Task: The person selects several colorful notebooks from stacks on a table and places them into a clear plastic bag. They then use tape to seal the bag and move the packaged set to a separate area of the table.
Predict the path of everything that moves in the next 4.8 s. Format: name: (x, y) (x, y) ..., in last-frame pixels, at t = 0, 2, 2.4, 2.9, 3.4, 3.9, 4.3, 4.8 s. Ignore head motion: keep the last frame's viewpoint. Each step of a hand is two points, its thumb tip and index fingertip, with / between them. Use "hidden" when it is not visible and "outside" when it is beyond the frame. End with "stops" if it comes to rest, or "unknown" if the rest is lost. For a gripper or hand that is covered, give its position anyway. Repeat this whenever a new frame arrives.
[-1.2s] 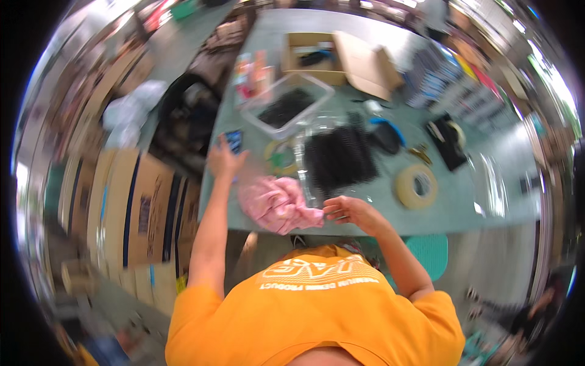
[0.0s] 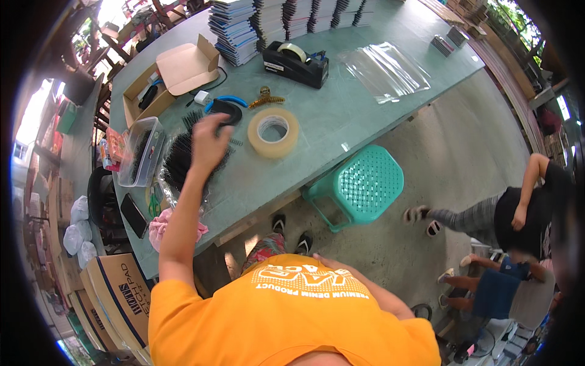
left hand: (227, 130)/(223, 117) (273, 47)/(277, 46) (407, 130)/(417, 128) (430, 167)/(433, 161) (423, 126)/(419, 119) (406, 100)/(398, 96) (393, 105)/(384, 103) (314, 69)/(307, 68)
right hand: (312, 256)/(303, 268) (336, 289)/(331, 289) (335, 283)/(330, 285) (402, 278)/(400, 278) (443, 175)/(439, 175) (449, 76)/(445, 74) (413, 71)/(409, 68) (411, 69)/(408, 65)

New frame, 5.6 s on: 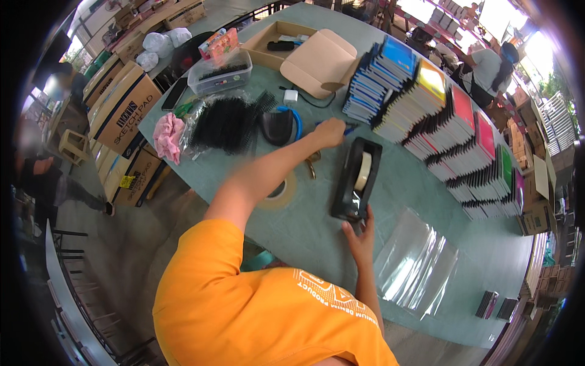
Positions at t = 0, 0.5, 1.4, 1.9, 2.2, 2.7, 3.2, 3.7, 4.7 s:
blue-handled pliers: (349, 128) (338, 136) stops
white charger with black cable: (291, 96) (300, 88) (245, 31) (273, 44) (267, 45) (257, 49) (257, 49) (257, 49) hidden
flat cardboard box with lid: (300, 55) (300, 55) (300, 55) (300, 55) (300, 55) (300, 55) (292, 49) (277, 34) (298, 17)
left hand: (342, 136)/(335, 131) (307, 107)/(304, 93) (254, 23)/(252, 25) (277, 47)/(281, 41) (266, 55)/(270, 46) (174, 74)/(175, 71) (233, 62)/(234, 58) (242, 39)/(246, 46) (289, 35)/(290, 34)
right hand: (343, 224)/(366, 207) (434, 267)/(456, 196) (345, 183)/(243, 125) (330, 139)/(338, 134) (334, 126)/(336, 123) (311, 88)/(304, 100) (312, 81)/(320, 84) (277, 67)/(281, 51) (290, 82)/(296, 81)

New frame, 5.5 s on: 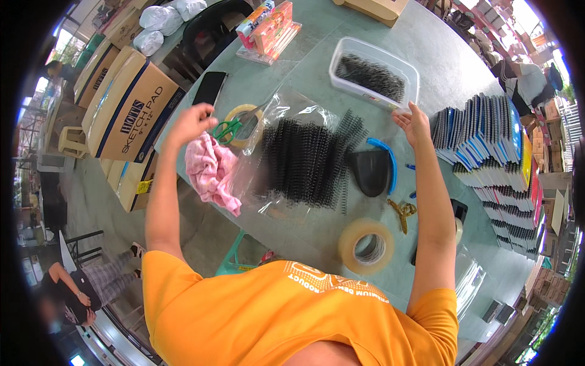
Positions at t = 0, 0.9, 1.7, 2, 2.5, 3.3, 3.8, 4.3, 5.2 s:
pink cloth: (211, 171) (208, 185) (333, 365) outside (298, 71) (286, 23) (306, 39) stops
clear plastic tub of black coils: (374, 76) (386, 79) stops
left hand: (213, 123)/(209, 114) (179, 183)/(177, 171) outside outside (296, 11)/(299, 21) (274, 43)/(268, 11) outside (444, 275)/(450, 263) (498, 129)/(514, 118)
right hand: (407, 104)/(406, 106) (463, 263)/(465, 252) (365, 347)/(352, 336) (331, 310)/(320, 299) (374, 255)/(369, 240) (388, 276)/(390, 260) (422, 308)/(425, 294) (466, 294)/(472, 288) (454, 258)/(462, 245)

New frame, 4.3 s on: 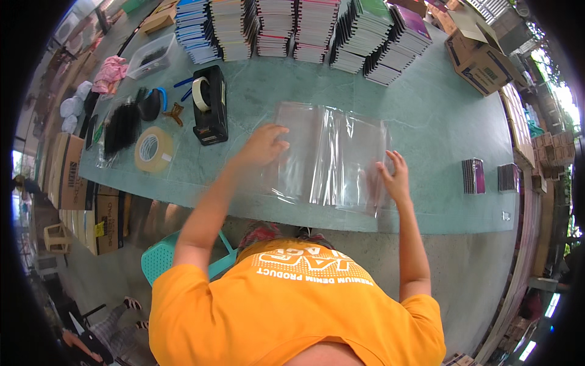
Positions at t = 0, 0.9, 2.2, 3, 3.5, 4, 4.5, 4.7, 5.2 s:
blue spiral notebook: outside outside (255, 59) (266, 49) (305, 63) (359, 86) (379, 91) (392, 99) hidden
yellow spiral notebook: outside outside outside (278, 68) (296, 92) (329, 103) (343, 117) (356, 121) hidden
red spiral notebook: outside outside outside outside outside (342, 126) (355, 153) (368, 155) (392, 151)
pink spiral notebook: outside outside outside outside outside outside (370, 120) (382, 125) (394, 113)
green spiral notebook: (373, 11) (373, 11) (373, 11) (373, 11) (373, 11) (373, 11) (373, 11) (380, 9) (408, 122)
left hand: (283, 145)/(283, 129) (196, 8)/outside (223, 4)/outside (265, 81)/(273, 59) outside (328, 2)/outside (373, 25)/(377, 17) (376, 22)/(378, 13) (407, 34)/(405, 26)
right hand: (381, 163)/(389, 153) (279, 121)/(286, 104) (259, 58)/(258, 60) (284, 60)/(276, 63) (322, 73)/(303, 75) (358, 107)/(346, 103) (376, 116)/(366, 112) (402, 115)/(386, 114) (415, 121)/(406, 115)

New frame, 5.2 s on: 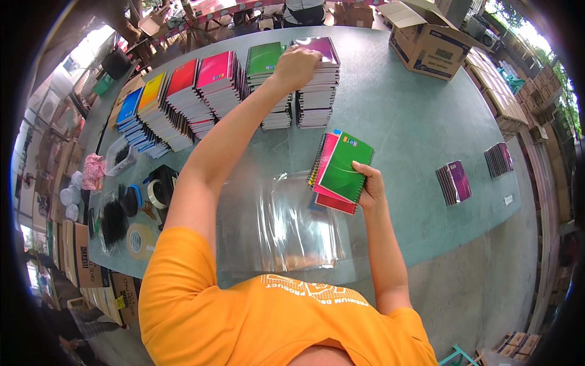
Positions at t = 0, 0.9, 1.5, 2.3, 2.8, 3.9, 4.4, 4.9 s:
green spiral notebook: (346, 167) (342, 142) hidden hidden hidden hidden hidden hidden
purple spiral notebook: (316, 51) (333, 171) hidden hidden hidden hidden hidden hidden
green spiral notebook: (264, 59) (271, 61) (349, 187) (357, 170) (362, 159) (365, 162) hidden hidden
green spiral notebook: hidden hidden (277, 60) (277, 60) (277, 60) (346, 177) (350, 187) (355, 182)
bundle of colorful notebooks: hidden hidden hidden (353, 155) (353, 157) (342, 178) (345, 190) (350, 183)
left hand: (319, 66)/(317, 57) (271, 74)/(270, 62) (338, 75)/(343, 57) (346, 172)/(343, 140) (341, 166)/(340, 150) (335, 76)/(334, 70) (325, 49)/(312, 43) (322, 62)/(331, 55)
right hand: (355, 163)/(346, 158) (341, 150)/(332, 150) (359, 174)/(348, 171) (341, 165)/(359, 148) (360, 158)/(351, 149) (358, 172)/(347, 172) (362, 184)/(351, 183) (368, 174)/(355, 175)

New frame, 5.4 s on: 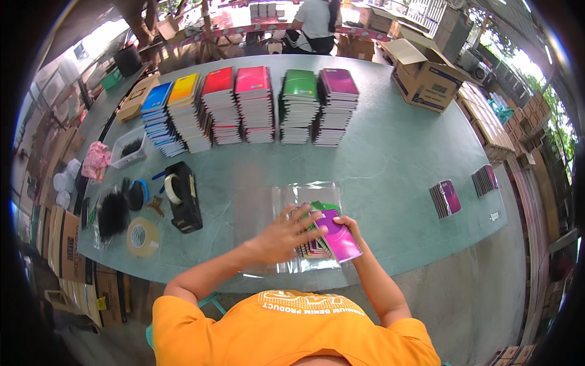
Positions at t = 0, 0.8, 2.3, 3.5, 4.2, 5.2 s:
black tape dispenser: (183, 197) (181, 197) (185, 185) stops
brown hair claw clip: (155, 205) (155, 205) (157, 206) (88, 181) hidden hidden
bundle of colorful notebooks: (325, 233) (288, 233) (300, 231) (281, 215) (306, 224) (299, 227)
left hand: (293, 248)/(319, 228) (204, 220)/(178, 219) (167, 209)/(162, 200) (86, 177)/(88, 180) (190, 239)/(190, 214) (295, 244)/(286, 217)
right hand: (337, 219)/(321, 219) (285, 250)/(299, 223) (305, 247)/(315, 217) (285, 222)/(297, 209) (319, 232)/(324, 216) (289, 247)/(309, 216)

